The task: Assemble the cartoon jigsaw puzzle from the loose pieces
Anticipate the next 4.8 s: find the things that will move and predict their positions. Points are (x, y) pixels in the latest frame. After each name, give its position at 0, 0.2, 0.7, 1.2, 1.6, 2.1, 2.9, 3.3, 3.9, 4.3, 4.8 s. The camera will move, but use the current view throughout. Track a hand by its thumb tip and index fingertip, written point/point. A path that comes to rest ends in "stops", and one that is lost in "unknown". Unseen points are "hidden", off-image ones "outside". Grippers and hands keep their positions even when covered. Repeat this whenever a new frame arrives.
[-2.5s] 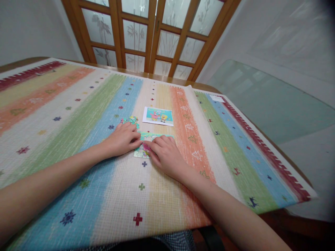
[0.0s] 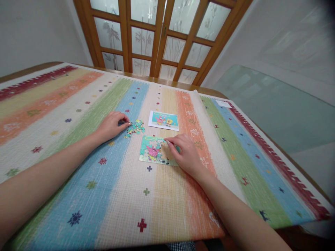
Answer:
small turquoise and pink jigsaw piece: (130, 124) (131, 122) (148, 139) (149, 139) (150, 145) (148, 142) stops
left hand: (131, 124)/(128, 124) (133, 123)/(130, 123) (147, 141)/(149, 140) (146, 140)/(150, 140) (149, 146)/(149, 148) (148, 143)/(146, 144) (149, 140)/(147, 141) stops
right hand: (169, 143)/(164, 142) (168, 144)/(164, 143) (167, 146)/(162, 145) (167, 146)/(163, 145) (167, 146)/(163, 145) (167, 147)/(163, 146) (164, 147)/(161, 147) (170, 143)/(161, 142) (164, 147)/(161, 135) (164, 147)/(160, 138) (164, 148)/(159, 140)

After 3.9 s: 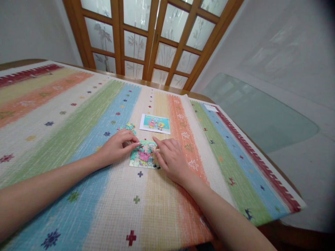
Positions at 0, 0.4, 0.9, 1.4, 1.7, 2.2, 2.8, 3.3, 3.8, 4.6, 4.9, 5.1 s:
small turquoise and pink jigsaw piece: (140, 144) (140, 144) (140, 144) (140, 144) (141, 145) (142, 149) (144, 151) (140, 141) (145, 150) (138, 141) (140, 144) (141, 145)
left hand: (140, 145)/(138, 146) (139, 144)/(137, 146) (140, 144)/(137, 145) (140, 144)/(137, 146) (140, 144)/(137, 146) (141, 149)/(140, 150) (144, 152)/(142, 152) (137, 142)/(140, 142) (142, 152)/(143, 151) (137, 142)/(136, 145) (139, 145)/(137, 147) (140, 145)/(138, 147)
right hand: (155, 151)/(152, 139) (155, 152)/(151, 142) (155, 152)/(150, 143) (155, 152)/(150, 148) (154, 152)/(150, 149) (152, 153)/(148, 150) (146, 155)/(145, 156) (153, 148)/(153, 151) (147, 154)/(146, 155) (154, 148)/(150, 146) (152, 152)/(146, 148) (151, 153)/(145, 149)

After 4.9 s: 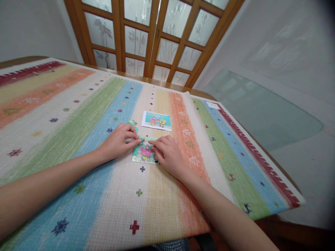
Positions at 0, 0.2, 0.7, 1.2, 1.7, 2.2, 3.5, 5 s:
left hand: (141, 141)/(139, 143) (142, 141)/(140, 143) (144, 141)/(142, 142) (143, 140)/(142, 141) (142, 140)/(141, 138) (142, 143)/(146, 137) (143, 148)/(144, 141) (143, 147)/(143, 141)
right hand: (154, 148)/(148, 144) (153, 149)/(147, 145) (151, 148)/(146, 143) (154, 148)/(148, 141) (150, 149)/(145, 144) (145, 153)/(142, 143) (147, 151)/(145, 142) (146, 154)/(142, 145)

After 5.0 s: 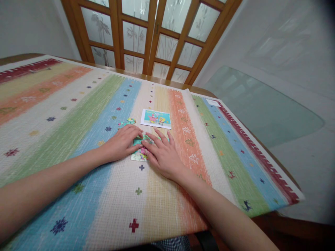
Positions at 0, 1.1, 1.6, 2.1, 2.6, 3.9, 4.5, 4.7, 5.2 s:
small multicolored jigsaw piece: hidden hidden hidden hidden hidden (127, 122) (149, 140) stops
left hand: (143, 146)/(143, 139) (143, 146)/(142, 141) (142, 145)/(142, 142) (122, 125)/(126, 124) (120, 125)/(120, 120) (127, 125)/(129, 122) (147, 140)/(147, 140) (150, 139)/(150, 139) (149, 141)/(151, 140)
right hand: (145, 152)/(141, 143) (153, 150)/(146, 144) (162, 142)/(156, 134) (164, 142)/(159, 135) (164, 142)/(159, 136) (162, 143)/(157, 137) (158, 149)/(150, 149) (155, 152)/(149, 151) (155, 152)/(149, 153)

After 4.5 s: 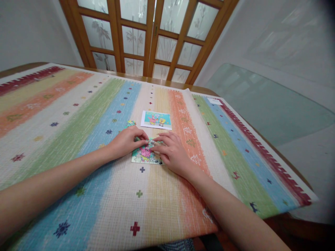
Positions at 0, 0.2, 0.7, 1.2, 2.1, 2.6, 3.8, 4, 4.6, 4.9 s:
left hand: (147, 142)/(147, 142) (150, 141)/(150, 141) (149, 143)/(151, 141) (150, 144)/(150, 141) (146, 138)/(145, 134) (147, 142)/(146, 137) (120, 125)/(123, 125) (120, 125)/(123, 126) (124, 129)/(128, 125) (126, 129)/(131, 123)
right hand: (158, 151)/(150, 151) (156, 153)/(149, 153) (155, 153)/(149, 155) (155, 154)/(149, 154) (155, 151)/(150, 147) (155, 151)/(150, 148) (148, 159)/(148, 141) (146, 162)/(145, 144) (146, 159)/(146, 141) (150, 154)/(149, 137)

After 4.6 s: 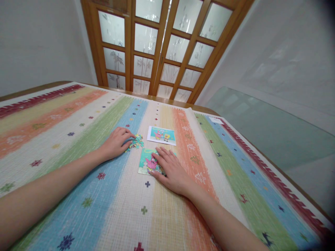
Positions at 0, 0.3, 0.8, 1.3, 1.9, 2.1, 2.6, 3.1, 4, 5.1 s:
small yellow patterned jigsaw piece: hidden hidden hidden hidden hidden hidden (154, 162) (165, 159) (169, 151) (169, 150)
left hand: (132, 142)/(135, 139) (133, 142)/(138, 137) (133, 142)/(136, 139) (136, 147)/(137, 144) (140, 152)/(140, 147) (148, 161)/(148, 154) (153, 167)/(152, 159) (137, 145)/(139, 139) (131, 139)/(133, 136) (138, 151)/(134, 142)
right hand: (151, 173)/(152, 155) (155, 168)/(155, 151) (162, 161)/(159, 151) (163, 160)/(161, 151) (163, 160)/(160, 152) (159, 162)/(157, 159) (154, 162)/(154, 168) (166, 158)/(167, 160) (172, 149)/(171, 152) (172, 151)/(173, 158)

